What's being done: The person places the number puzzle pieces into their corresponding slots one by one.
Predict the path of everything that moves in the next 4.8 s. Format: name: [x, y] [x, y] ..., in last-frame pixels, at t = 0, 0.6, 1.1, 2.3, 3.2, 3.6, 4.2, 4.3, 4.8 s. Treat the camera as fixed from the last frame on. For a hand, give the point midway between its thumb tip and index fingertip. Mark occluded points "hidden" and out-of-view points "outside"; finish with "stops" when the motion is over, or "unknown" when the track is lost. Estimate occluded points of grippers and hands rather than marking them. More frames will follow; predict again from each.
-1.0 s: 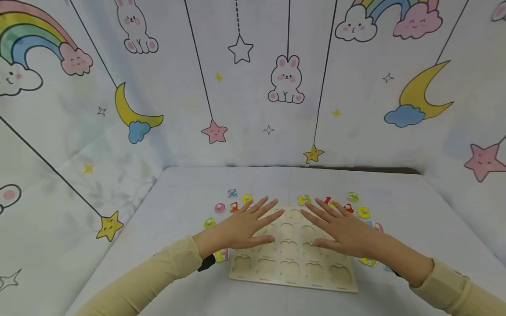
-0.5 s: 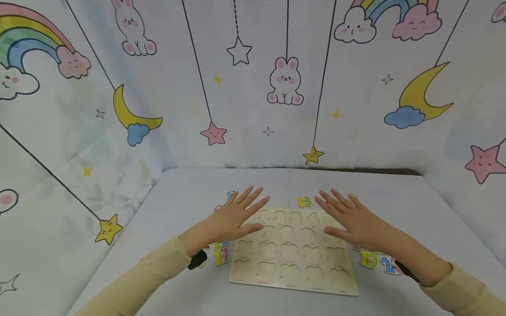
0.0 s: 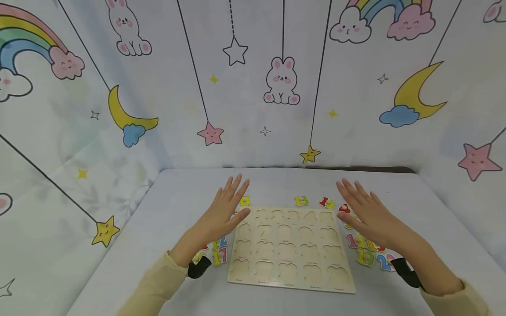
blue and pink number 20 piece: [386, 262] [386, 262] [386, 262] [386, 262] [383, 257] [383, 258] [383, 251] [377, 246] [337, 264]
left hand: [250, 196] [244, 206] [257, 231] [269, 256] [265, 255] [263, 258] [262, 258] unknown
right hand: [340, 200] [348, 206] [341, 216] [390, 255] [387, 258] [387, 259] [385, 254] [378, 251] [341, 268]

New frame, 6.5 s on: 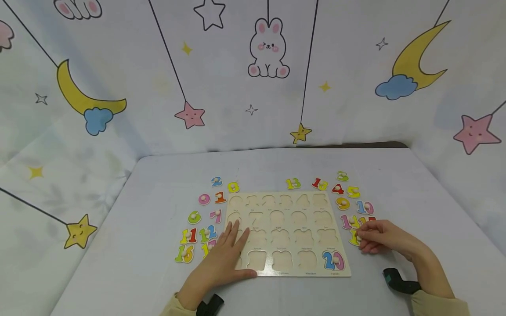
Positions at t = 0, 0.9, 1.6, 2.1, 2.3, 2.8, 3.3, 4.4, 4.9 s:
yellow and green number 19 piece: [358, 238] [307, 257] stops
orange and red number 15 piece: [368, 221] [368, 221] [368, 221] [368, 221] [368, 222] [367, 224] [367, 230] [326, 236] [327, 237]
right hand: [360, 237] [308, 258] [307, 262] [323, 244] [363, 217] [371, 222] [369, 228] [329, 236] [328, 236]

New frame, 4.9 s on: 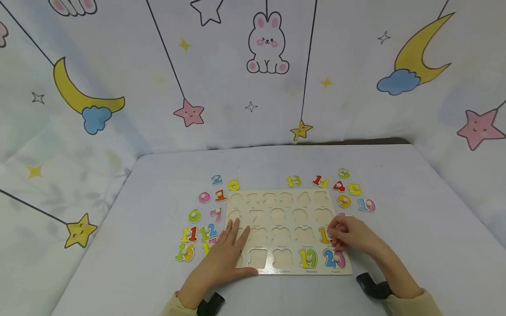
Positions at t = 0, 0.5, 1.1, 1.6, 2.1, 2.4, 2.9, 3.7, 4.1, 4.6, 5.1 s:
pink and yellow number 14 piece: [350, 220] [350, 220] [348, 220] [328, 220] [304, 236] stops
light blue and pink number 10 piece: [366, 205] [366, 205] [366, 205] [366, 205] [366, 205] [366, 205] [366, 205] [366, 205] [366, 207] [331, 210] [324, 217]
right hand: [329, 234] [361, 208] [348, 220] [330, 221] [305, 236] [304, 237] [305, 237] [369, 201] [368, 205] [334, 208] [324, 214]

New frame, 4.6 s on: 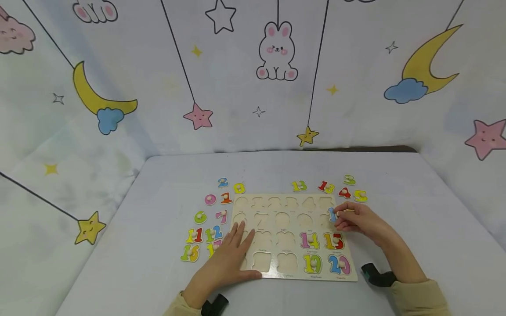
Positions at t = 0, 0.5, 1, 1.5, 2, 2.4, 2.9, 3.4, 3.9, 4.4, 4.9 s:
light blue and pink number 10 piece: [337, 215] [329, 222] stops
orange number 9 piece: [349, 207] [349, 207] [349, 207] [349, 207] [349, 208] [348, 206] [312, 213] [304, 220] stops
right hand: [340, 213] [329, 219] [329, 221] [356, 199] [352, 205] [349, 206] [315, 212] [305, 220] [304, 221] [305, 221] [310, 216]

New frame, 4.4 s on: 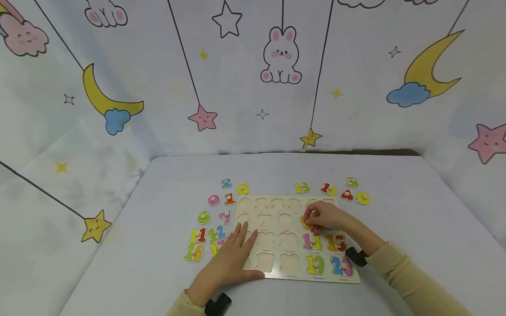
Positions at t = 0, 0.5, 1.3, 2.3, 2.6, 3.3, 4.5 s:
yellow number 5 piece: [363, 198] [363, 198] [362, 200] [326, 205] stops
right hand: [307, 222] [313, 217] [363, 198] [326, 202] [326, 203] [327, 203] [340, 184]

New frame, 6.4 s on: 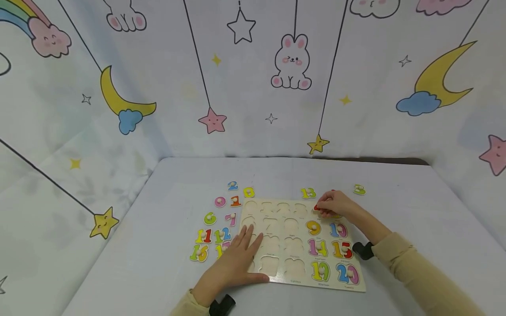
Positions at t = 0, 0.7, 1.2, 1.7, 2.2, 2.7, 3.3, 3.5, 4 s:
green number 3 piece: [359, 190] [359, 190] [359, 190] [359, 190] [359, 190] [353, 187] [302, 201] [299, 207] [299, 209]
right hand: [320, 205] [318, 208] [318, 209] [347, 183] [362, 188] [353, 186] [304, 201] [303, 204] [301, 207]

